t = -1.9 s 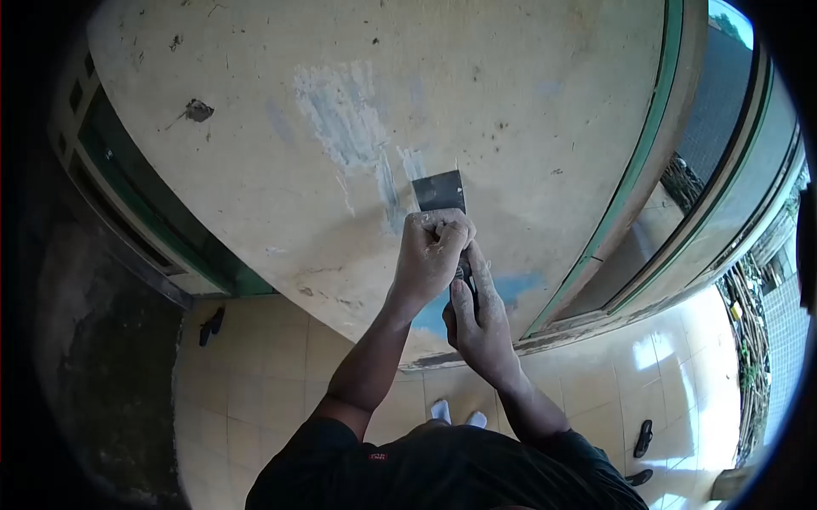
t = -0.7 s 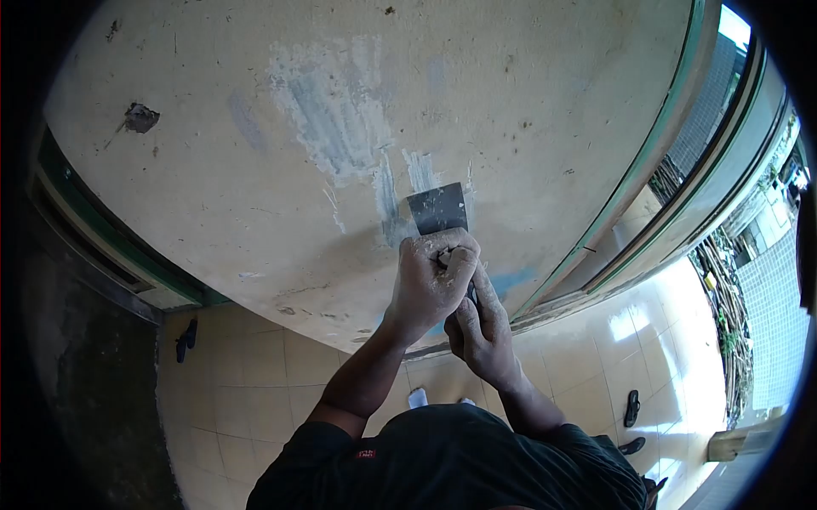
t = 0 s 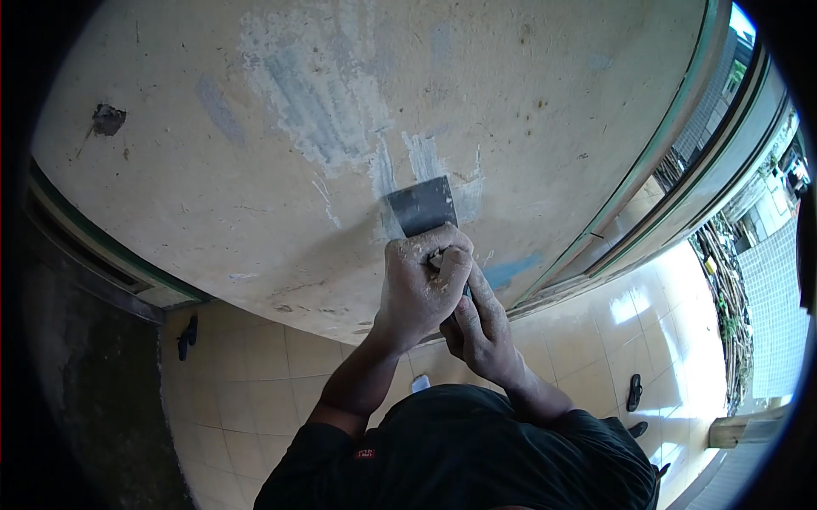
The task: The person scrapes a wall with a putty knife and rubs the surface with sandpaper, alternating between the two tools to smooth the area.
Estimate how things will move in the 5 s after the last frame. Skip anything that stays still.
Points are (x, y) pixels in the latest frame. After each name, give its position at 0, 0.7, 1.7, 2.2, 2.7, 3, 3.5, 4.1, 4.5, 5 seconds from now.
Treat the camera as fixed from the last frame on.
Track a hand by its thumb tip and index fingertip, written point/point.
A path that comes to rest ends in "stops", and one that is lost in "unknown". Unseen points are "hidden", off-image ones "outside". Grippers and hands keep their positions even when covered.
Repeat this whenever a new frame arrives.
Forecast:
putty knife with red and black handle: (425, 213) (403, 229) (407, 238) (400, 234) (396, 248) (397, 247) (439, 243) (440, 227) stops
left hand: (452, 253)/(460, 264) (432, 261)/(440, 272) (428, 268)/(436, 281) (421, 268)/(433, 279) (426, 276)/(434, 285) (421, 276)/(430, 289) (457, 275)/(456, 286) (454, 262)/(463, 281) (444, 260)/(458, 272) (455, 258)/(461, 279)
right hand: (457, 302)/(457, 256) (437, 308)/(435, 265) (429, 321)/(437, 278) (433, 312)/(433, 269) (428, 321)/(431, 274) (425, 330)/(423, 300) (477, 336)/(449, 343) (458, 310)/(439, 306) (450, 305)/(433, 304) (456, 307)/(443, 323)

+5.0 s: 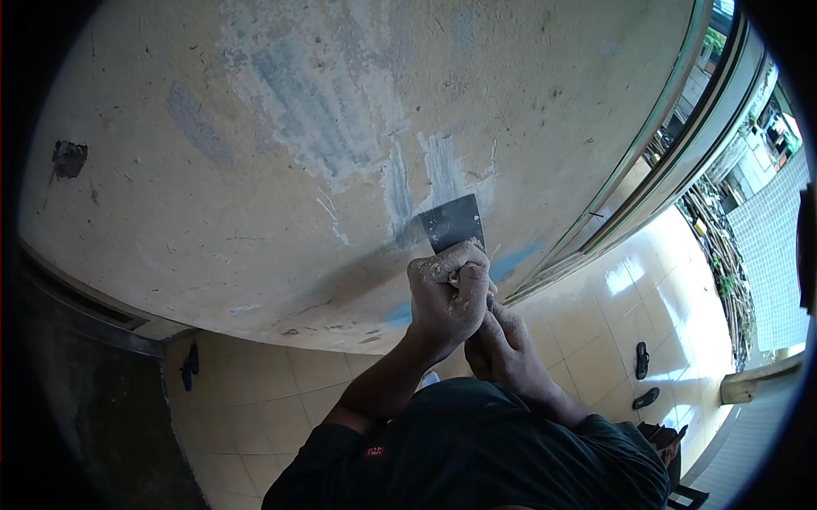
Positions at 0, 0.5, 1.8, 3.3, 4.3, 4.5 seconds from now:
putty knife with red and black handle: (454, 228) (457, 237) (446, 222) (459, 222) (465, 203) (458, 227)
left hand: (474, 261)/(483, 282) (472, 263)/(481, 285) (461, 254)/(469, 278) (471, 254)/(477, 282) (475, 244)/(478, 270) (477, 259)/(477, 277)

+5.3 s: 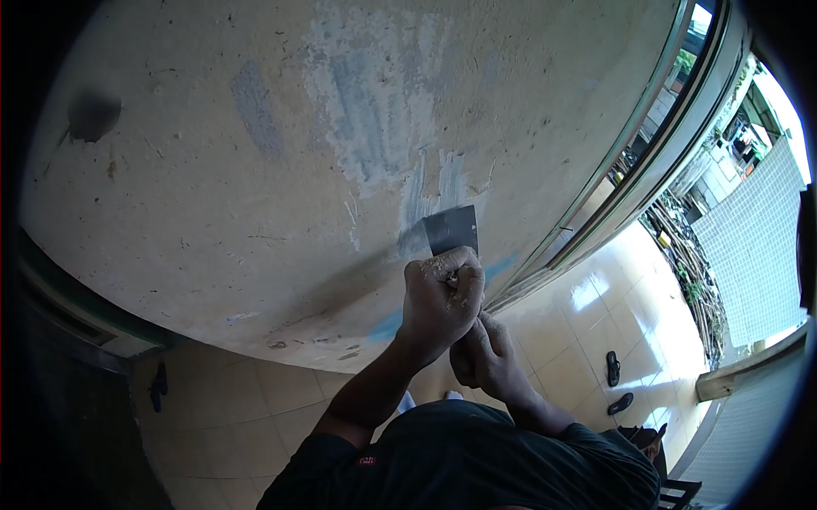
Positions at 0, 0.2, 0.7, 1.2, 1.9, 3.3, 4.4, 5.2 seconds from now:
putty knife with red and black handle: (453, 235) (458, 210) (452, 222) (449, 233) (461, 207) (421, 241) (404, 219) (403, 226)
left hand: (471, 264)/(475, 282) (476, 242)/(477, 263) (465, 252)/(472, 277) (461, 257)/(465, 279) (469, 239)/(474, 265) (458, 375)/(448, 325) (437, 340)/(442, 319) (461, 344)/(449, 333)
right hand: (469, 316)/(456, 335) (472, 301)/(457, 320) (469, 308)/(456, 328) (464, 314)/(451, 334) (473, 296)/(455, 319) (367, 355)/(358, 317) (377, 304)/(384, 291) (378, 312)/(386, 300)

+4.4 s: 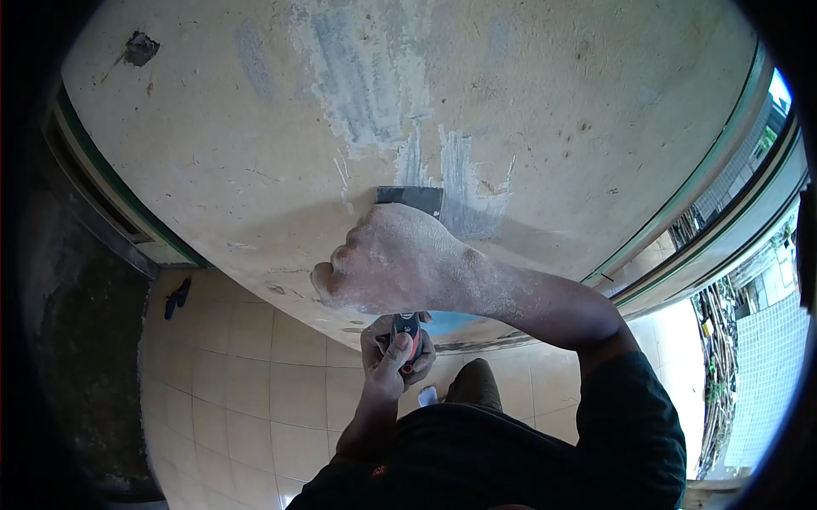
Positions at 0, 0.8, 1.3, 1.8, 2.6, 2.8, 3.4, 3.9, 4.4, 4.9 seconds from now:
putty knife with red and black handle: (412, 201) (411, 208) (411, 192) (411, 199) (409, 207) (408, 191) (403, 207) (401, 193) (396, 188) (403, 200)
left hand: (403, 335)/(423, 319) (432, 352)/(425, 336) (393, 376)/(384, 348) (366, 355)/(395, 359) (383, 353)/(399, 361) (378, 340)/(397, 351) (376, 351)/(401, 355) (371, 346)/(391, 354) (374, 351)/(390, 358) (376, 360)/(396, 365)
right hand: (358, 277)/(364, 265) (355, 284)/(364, 274) (345, 269)/(349, 257) (347, 274)/(356, 263) (350, 273)/(362, 266) (345, 268)/(360, 262) (343, 275)/(360, 269) (339, 272)/(353, 266) (335, 270)/(350, 264) (338, 276)/(352, 266)

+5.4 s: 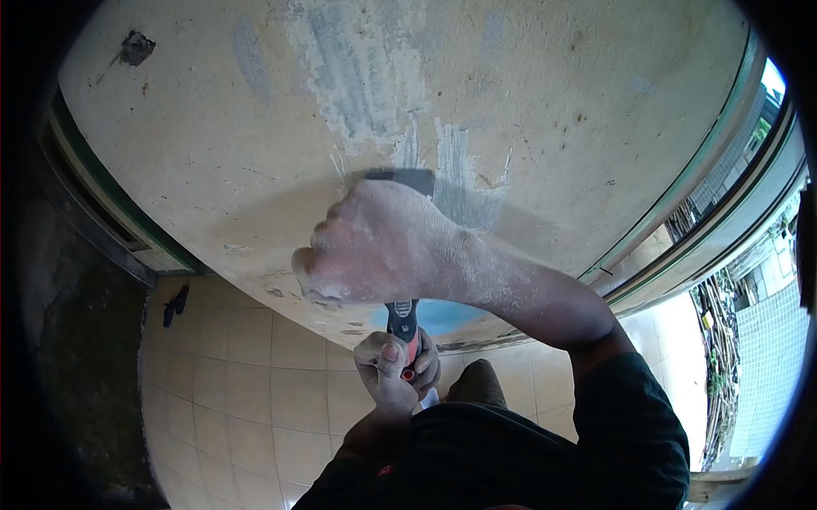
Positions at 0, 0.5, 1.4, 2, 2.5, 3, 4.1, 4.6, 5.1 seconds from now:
putty knife with red and black handle: (403, 181) (413, 179) (403, 177) (403, 158) (401, 172) (397, 188) (389, 185) (383, 150) (387, 155)
left hand: (385, 346)/(403, 350) (389, 338)/(407, 343) (391, 349)/(404, 356) (386, 337)/(403, 336) (380, 343)/(396, 345) (379, 351)/(406, 353) (376, 345)/(393, 352) (359, 318)/(383, 331) (355, 322)/(394, 329)
right hand: (339, 264)/(349, 253) (342, 264)/(362, 258) (336, 265)/(352, 256) (332, 256)/(349, 244) (333, 260)/(343, 247) (326, 275)/(339, 263) (317, 261)/(332, 248) (306, 244)/(322, 231) (312, 240)/(325, 232)

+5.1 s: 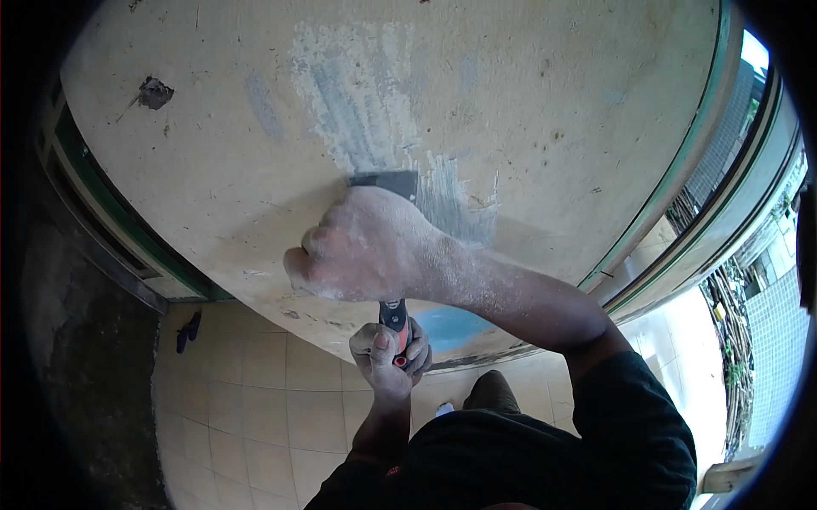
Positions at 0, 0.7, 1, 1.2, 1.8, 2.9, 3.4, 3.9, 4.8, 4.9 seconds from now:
putty knife with red and black handle: (388, 184) (398, 177) (400, 188) (406, 213) (414, 175) (401, 158) (398, 183) (389, 188) (370, 165) (381, 198)
left hand: (369, 334)/(405, 341) (392, 327)/(408, 337) (395, 330)/(412, 341) (392, 350)/(415, 354) (408, 329)/(424, 338) (397, 318)/(413, 334) (384, 341)/(417, 350) (380, 336)/(404, 340) (353, 320)/(391, 338) (368, 346)/(413, 352)
right hand: (326, 263)/(338, 255) (334, 260)/(349, 251) (344, 273)/(356, 261) (349, 286)/(363, 278) (345, 265)/(360, 253) (325, 244)/(341, 235) (337, 269)/(348, 259) (328, 266)/(339, 256) (305, 254)/(326, 245) (321, 280)/(339, 271)

